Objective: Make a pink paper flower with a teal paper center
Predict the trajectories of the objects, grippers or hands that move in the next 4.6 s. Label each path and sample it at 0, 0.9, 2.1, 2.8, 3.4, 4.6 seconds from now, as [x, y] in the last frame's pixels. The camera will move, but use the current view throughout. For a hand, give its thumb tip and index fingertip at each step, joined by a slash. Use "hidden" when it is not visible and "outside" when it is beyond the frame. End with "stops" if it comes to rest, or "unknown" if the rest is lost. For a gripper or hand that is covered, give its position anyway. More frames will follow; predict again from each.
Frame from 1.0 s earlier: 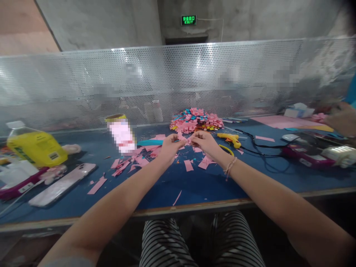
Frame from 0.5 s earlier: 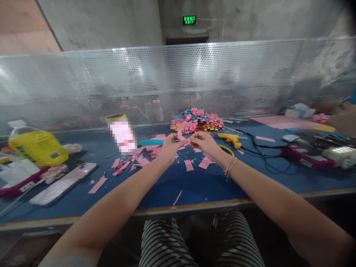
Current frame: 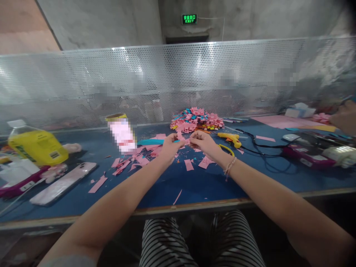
jagged curled pink paper strip: [184, 140] [184, 140] [185, 141] [186, 141] [187, 141] [187, 160]
left hand: [188, 142]/[182, 140] [187, 142]/[181, 139] [187, 141]/[181, 139] [186, 141]/[179, 137] [185, 147]/[182, 141] [136, 152]/[141, 150]
right hand: [189, 140]/[192, 139] [188, 143]/[192, 141] [189, 142]/[191, 140] [191, 143]/[192, 141] [195, 139]/[195, 139] [201, 148]/[201, 150]

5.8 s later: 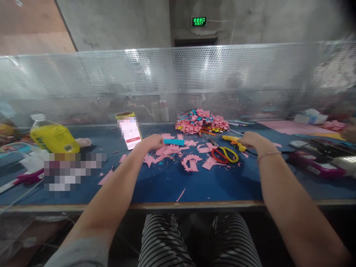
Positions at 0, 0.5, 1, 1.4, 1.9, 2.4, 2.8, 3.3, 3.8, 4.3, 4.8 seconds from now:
yellow hot glue gun: hidden hidden [219, 127] [204, 148] [203, 150] [203, 149] [203, 147] [212, 135] [237, 138] [242, 141] [242, 141]
left hand: [160, 147]/[161, 149] [182, 155]/[181, 155] [189, 166]/[179, 164] [191, 171]/[177, 163] [190, 171]/[177, 164] [190, 171]/[176, 163] [190, 171]/[177, 163] [179, 148]/[171, 153] [170, 150]/[167, 150] [178, 153]/[175, 155] [190, 148]/[189, 149]

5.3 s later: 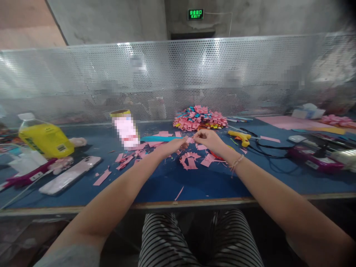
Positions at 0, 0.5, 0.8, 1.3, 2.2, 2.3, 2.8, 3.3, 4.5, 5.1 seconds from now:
jagged curled pink paper strip: [189, 158] [188, 158] [188, 144] [189, 153] [189, 153] [189, 153] [186, 153] [188, 148] stops
small pink paper piece: [191, 139] [199, 135] [202, 131] [200, 138] [191, 140] [191, 140] [180, 136] [179, 130] [189, 138] [189, 137]
left hand: [188, 139]/[189, 147] [190, 154]/[189, 156] [185, 142]/[182, 141] [183, 147]/[181, 146] [191, 143]/[191, 142] [188, 141]/[187, 141] [182, 137]/[179, 138] [178, 132]/[175, 133] [186, 139]/[182, 140] [185, 138]/[182, 139]
right hand: [194, 140]/[195, 140] [201, 135]/[202, 136] [204, 131]/[206, 130] [200, 139]/[201, 138] [193, 142]/[195, 140] [195, 140]/[197, 139] [192, 152]/[196, 155] [193, 144]/[193, 141] [194, 140]/[192, 140] [194, 140]/[192, 136]

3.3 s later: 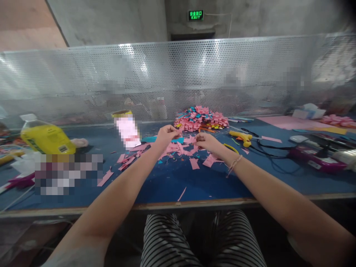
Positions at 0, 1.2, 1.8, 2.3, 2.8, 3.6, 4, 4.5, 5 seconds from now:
small pink paper piece: [181, 130] [191, 138] stops
left hand: [180, 133]/[177, 133] [188, 139]/[184, 140] [187, 138]/[184, 139] [187, 138]/[184, 139] [189, 138]/[185, 139] stops
right hand: [195, 145]/[195, 141] [196, 141]/[194, 140] [196, 140]/[194, 136] stops

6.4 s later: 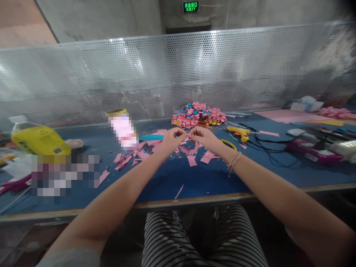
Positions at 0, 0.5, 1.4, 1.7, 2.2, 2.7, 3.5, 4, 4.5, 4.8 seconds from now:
pink paper petal cutout: hidden hidden hidden hidden hidden hidden hidden hidden [166, 133] [157, 127]
left hand: [186, 135]/[186, 137] [188, 136]/[187, 139] [184, 131]/[185, 133] [186, 132]/[185, 136] [186, 134]/[184, 138] [182, 128]/[182, 135] [145, 144]/[148, 144] [172, 141]/[172, 144] [164, 131]/[166, 132] [156, 126]/[156, 126]
right hand: [190, 137]/[192, 137] [189, 137]/[191, 137] [192, 134]/[193, 134] [193, 135]/[192, 134] [191, 136]/[192, 136] [192, 138]/[193, 136] [199, 154]/[201, 154] [199, 139]/[203, 144] [199, 139]/[202, 143] [197, 140]/[200, 144]

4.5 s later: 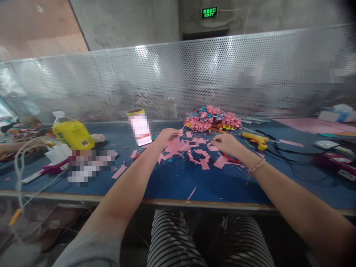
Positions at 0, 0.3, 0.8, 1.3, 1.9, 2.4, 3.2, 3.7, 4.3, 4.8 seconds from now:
jagged curled pink paper strip: [200, 156] [200, 156] [200, 156] [200, 156] [201, 157] [211, 165] stops
pink paper petal cutout: [179, 133] [172, 127] [201, 137] [201, 139] [206, 138] [211, 133] [203, 142] stops
left hand: [178, 132]/[179, 132] [171, 126]/[170, 126] [199, 137]/[198, 137] [198, 143]/[195, 143] [193, 154]/[191, 156] [207, 156]/[206, 157] [133, 160]/[133, 162] [137, 156]/[136, 159] [130, 157]/[129, 160] [128, 158]/[122, 163]
right hand: [213, 142]/[215, 147] [210, 143]/[213, 147] [203, 139]/[201, 138] [204, 138]/[207, 141] [205, 139]/[205, 139] [210, 136]/[212, 135] [206, 146]/[201, 138] [210, 144]/[205, 136] [211, 142]/[205, 138] [210, 145]/[205, 142]

